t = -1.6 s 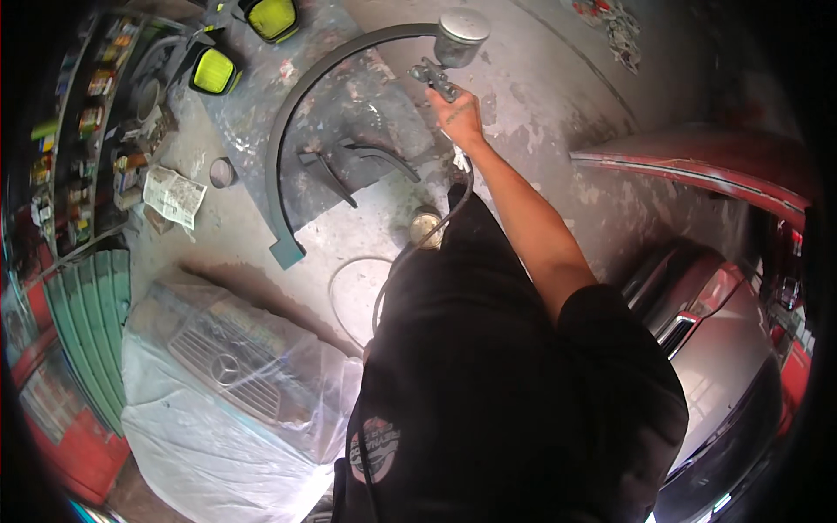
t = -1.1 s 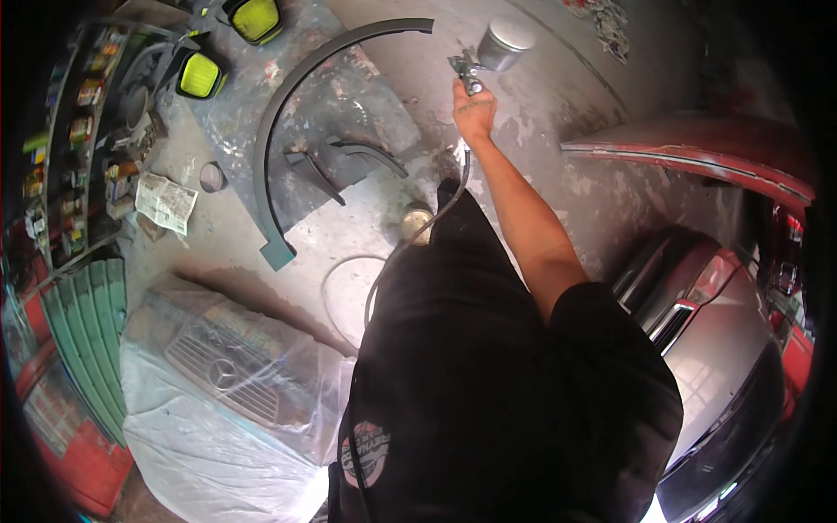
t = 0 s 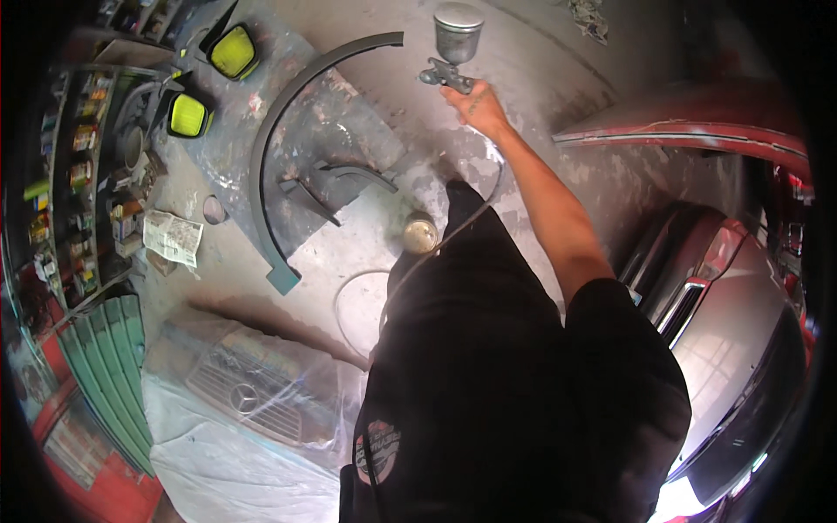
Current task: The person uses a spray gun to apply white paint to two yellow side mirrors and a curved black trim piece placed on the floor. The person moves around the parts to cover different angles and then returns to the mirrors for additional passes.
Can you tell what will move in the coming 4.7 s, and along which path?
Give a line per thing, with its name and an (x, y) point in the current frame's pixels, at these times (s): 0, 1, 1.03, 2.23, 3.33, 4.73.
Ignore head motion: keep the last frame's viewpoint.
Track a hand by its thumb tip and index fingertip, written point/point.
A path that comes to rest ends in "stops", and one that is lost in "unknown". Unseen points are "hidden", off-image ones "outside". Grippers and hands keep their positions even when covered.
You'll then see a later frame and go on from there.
metal spray gun with paint cup: (452, 60) (480, 14) (481, 16) (490, 24) (320, 110) (316, 122)
long dark air hose: (438, 246) (499, 186) (502, 186) (468, 211) (413, 249) (419, 279)
left hand: (369, 328)/(369, 332) (437, 308)/(434, 315) (438, 307)/(435, 314) (420, 320)/(424, 322) (408, 334)/(408, 338) (429, 351)/(432, 360)
right hand: (444, 88)/(454, 98) (489, 33)/(489, 35) (490, 34)/(490, 36) (473, 49)/(479, 56) (337, 136)/(346, 120) (319, 159)/(332, 146)

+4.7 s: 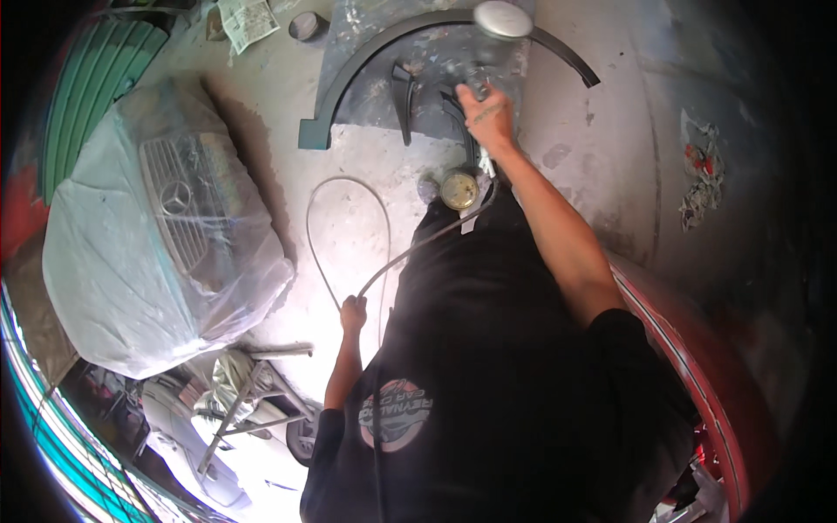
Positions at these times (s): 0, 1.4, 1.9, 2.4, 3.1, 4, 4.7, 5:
metal spray gun with paint cup: (487, 63) (393, 100) (351, 102) (313, 167) (287, 168) (424, 8) (351, 47) (407, 13)
long dark air hose: (421, 243) (415, 260) (418, 257) (417, 256) (416, 258) (435, 232) (426, 232) (443, 224)
left hand: (364, 297)/(359, 305) (379, 307)/(378, 312) (386, 299)/(384, 305) (394, 294)/(392, 297) (403, 296)/(401, 298) (388, 283)/(389, 288) stops
right hand: (460, 89)/(473, 89) (389, 141)/(400, 128) (359, 140)/(371, 127) (337, 190)/(347, 174) (310, 188)/(320, 173) (411, 44)/(433, 53) (358, 84)/(383, 80) (400, 47)/(425, 56)

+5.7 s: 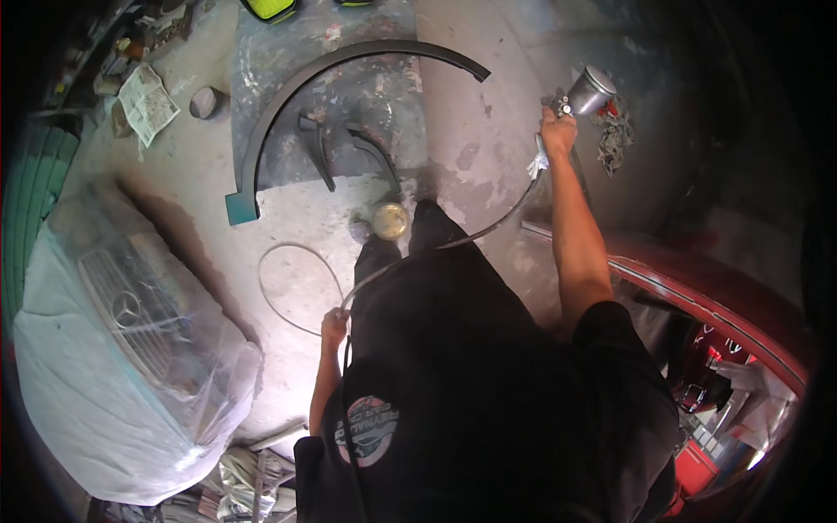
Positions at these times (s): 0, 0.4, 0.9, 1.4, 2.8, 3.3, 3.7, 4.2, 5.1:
metal spray gun with paint cup: (575, 101) (430, 34) (328, 51) (561, 85) (306, 85) (311, 166) (358, 102) (359, 103) (413, 108)
long dark air hose: (439, 247) (407, 246) (398, 252) (440, 246) (383, 268) (402, 269) (412, 261) (421, 261) (461, 252)
left hand: (346, 310)/(345, 313) (347, 324)/(344, 328) (352, 329)/(351, 335) (347, 305)/(346, 308) (358, 327)/(356, 332) (354, 323)/(352, 328) (358, 314)/(354, 318) (368, 315)/(364, 319) (389, 308)/(387, 309)
right hand: (546, 106)/(551, 118) (408, 62)/(422, 68) (323, 85)/(342, 86) (531, 93)/(539, 105) (303, 114)/(319, 101) (335, 196)/(343, 170) (369, 138)/(378, 121) (373, 134)/(381, 117) (434, 140)/(436, 119)

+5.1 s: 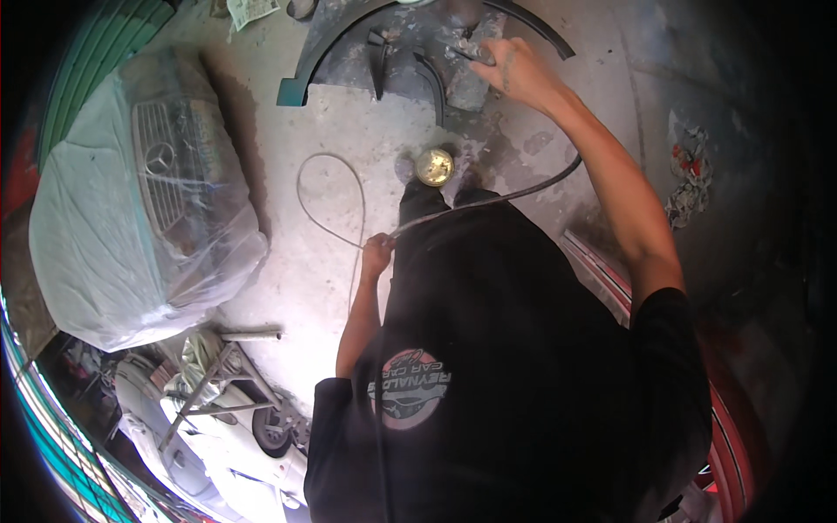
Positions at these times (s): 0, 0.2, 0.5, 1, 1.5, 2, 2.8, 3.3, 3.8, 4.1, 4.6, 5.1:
metal spray gun with paint cup: (464, 34) (470, 63) (464, 42) (482, 89) (444, 65) (457, 95) (464, 137) (477, 114) (460, 69) (453, 66) (424, 45) (398, 64)
long dark air hose: (479, 204) (499, 209) (481, 208) (510, 223) (485, 224) (456, 243) (422, 265) (430, 257) (444, 236) (453, 241) (442, 225) (445, 239)
left hand: (393, 241)/(391, 242) (396, 241)/(394, 241) (397, 246)/(395, 245) (399, 246)/(398, 246) (394, 253)/(393, 252) (374, 237)/(372, 233) (353, 240)/(352, 234) (351, 244)/(349, 242) (362, 247)/(360, 244) (366, 247)/(365, 245) (363, 254)/(361, 252) (360, 254)/(359, 250)
right hand: (475, 67)/(487, 53) (492, 97)/(503, 87) (475, 73)/(489, 64) (505, 127)/(519, 120) (461, 98)/(473, 84) (476, 142)/(491, 138) (463, 184)/(480, 184) (471, 163)/(488, 159) (465, 109)/(482, 105) (462, 105)/(483, 99) (423, 69)/(444, 53) (413, 105)/(432, 93)

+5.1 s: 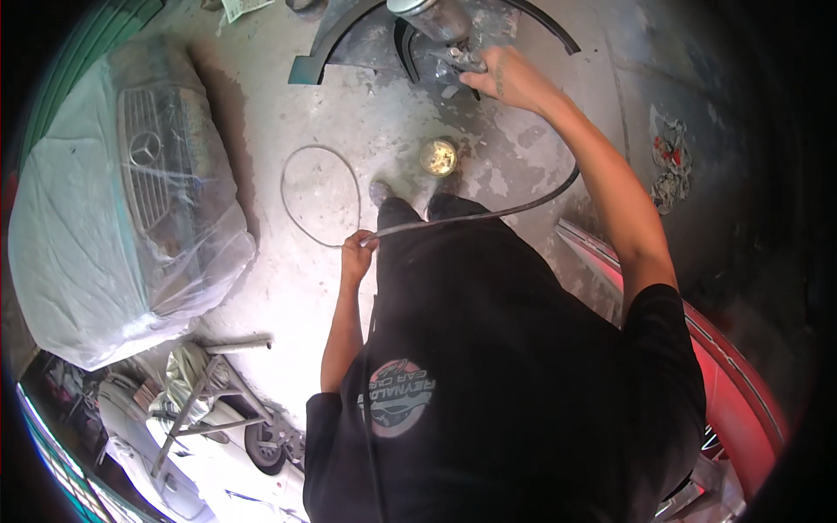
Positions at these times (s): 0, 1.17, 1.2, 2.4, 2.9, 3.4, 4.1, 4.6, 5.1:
metal spray gun with paint cup: (452, 37) (388, 4) (381, 1) outside outside outside outside outside outside
long dark air hose: (479, 216) (353, 196) (342, 192) (231, 69) (229, 57) (229, 54) (244, 64) (246, 66) (234, 57)
left hand: (376, 241)/(373, 237) (273, 203)/(270, 195) (262, 200)/(260, 191) (180, 67)/(182, 61) (199, 44)/(201, 42) (178, 20)/(181, 19) (175, 36)/(180, 33) (174, 41)/(179, 38) (182, 35)/(185, 34)
right hand: (466, 75)/(481, 68) (379, 39)/(400, 39) (372, 34)/(394, 34) outside outside outside outside outside outside

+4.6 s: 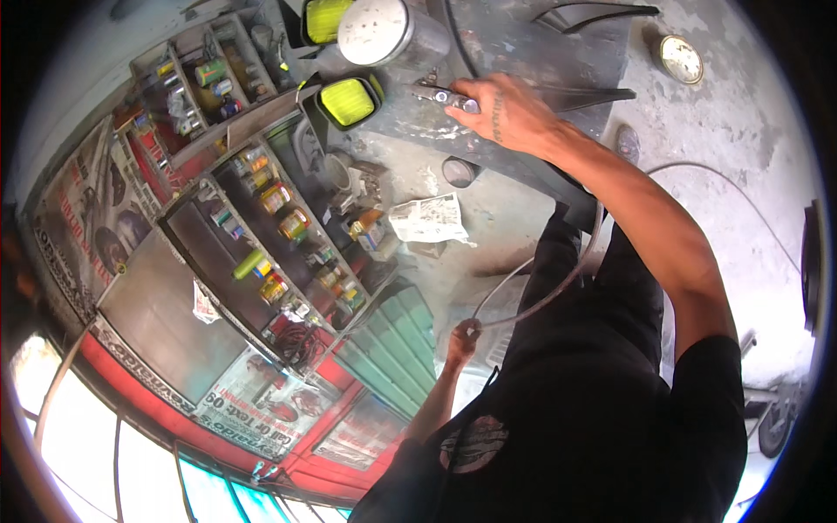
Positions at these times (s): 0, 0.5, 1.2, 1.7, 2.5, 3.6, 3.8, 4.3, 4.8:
metal spray gun with paint cup: (421, 68) (369, 129) (334, 155) (319, 138) (330, 141) (333, 142) (341, 161) (323, 152) (343, 174)
long dark air hose: (560, 289) (539, 293) (469, 280) (460, 286) (429, 280) (424, 283) (434, 285) (425, 281) (446, 292)
left hand: (479, 330)/(479, 324) (474, 314)/(475, 311) (430, 284)/(431, 279) (435, 292)/(435, 285) (415, 280)/(416, 275) (408, 280)/(411, 273) (409, 280)/(411, 273) stops
right hand: (454, 117)/(460, 100) (398, 164)/(406, 142) (353, 182)/(361, 163) (339, 167)/(345, 154) (341, 168)/(349, 155) (347, 170)/(354, 158) (355, 188)/(362, 172) (340, 178)/(347, 156) (360, 201)/(369, 179)

